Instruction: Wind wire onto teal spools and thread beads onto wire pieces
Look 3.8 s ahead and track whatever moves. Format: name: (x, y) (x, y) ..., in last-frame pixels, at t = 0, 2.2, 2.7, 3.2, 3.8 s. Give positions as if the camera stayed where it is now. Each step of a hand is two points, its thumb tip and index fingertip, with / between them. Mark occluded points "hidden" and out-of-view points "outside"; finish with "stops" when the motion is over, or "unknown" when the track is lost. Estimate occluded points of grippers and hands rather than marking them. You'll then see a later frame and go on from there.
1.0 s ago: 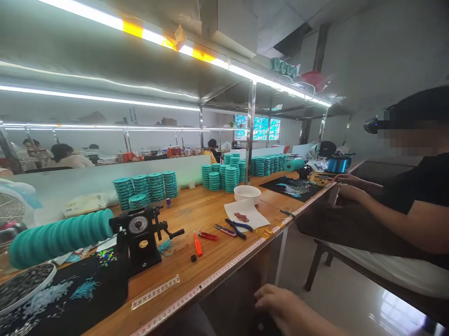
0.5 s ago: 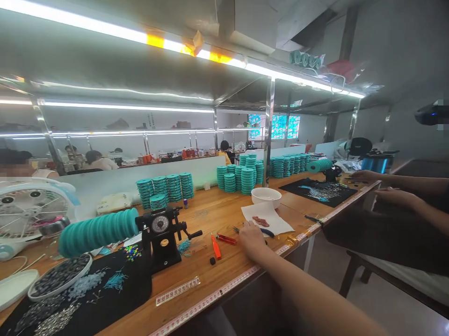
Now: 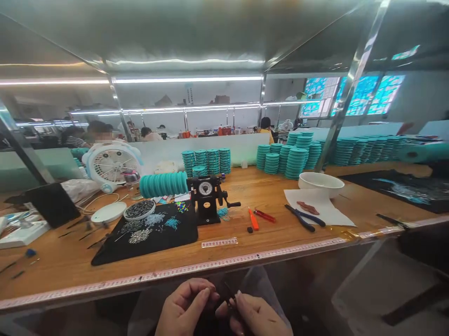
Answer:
small metal thread snips: (229, 293) (278, 209) (276, 217) stops
right hand: (237, 289)/(223, 325) (281, 216)/(276, 213) (303, 214)/(303, 212) (261, 248)/(262, 249) (259, 223)/(256, 226)

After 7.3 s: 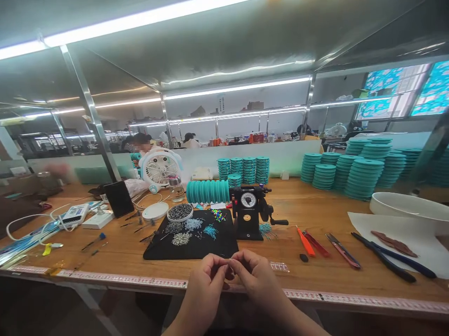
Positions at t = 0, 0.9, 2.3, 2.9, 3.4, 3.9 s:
left hand: (229, 264)/(232, 271) (256, 335)/outside (222, 297)/(223, 335) (223, 299)/outside (225, 301)/outside (230, 307)/(235, 322)
right hand: (230, 260)/(231, 272) (247, 307)/(255, 323) (233, 321)/outside (233, 321)/outside (232, 326)/outside (232, 314)/outside

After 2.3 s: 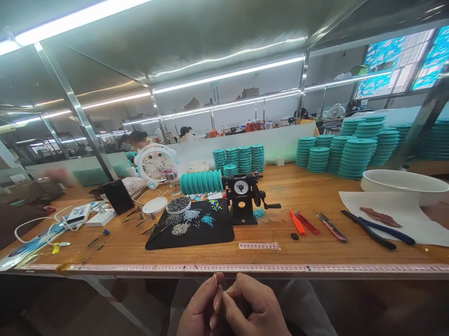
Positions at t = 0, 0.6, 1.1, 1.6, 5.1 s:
thin light-blue wire piece: (215, 275) (215, 275) (216, 277) (218, 279) (233, 293)
left hand: (215, 275)/(216, 306) (216, 277)/(215, 308) (217, 278)/(216, 309) (221, 283)/(228, 295) (215, 247)/(215, 253)
right hand: (224, 294)/(229, 314) (225, 294)/(230, 316) (224, 298)/(230, 316) (222, 288)/(230, 308) (234, 288)/(234, 301)

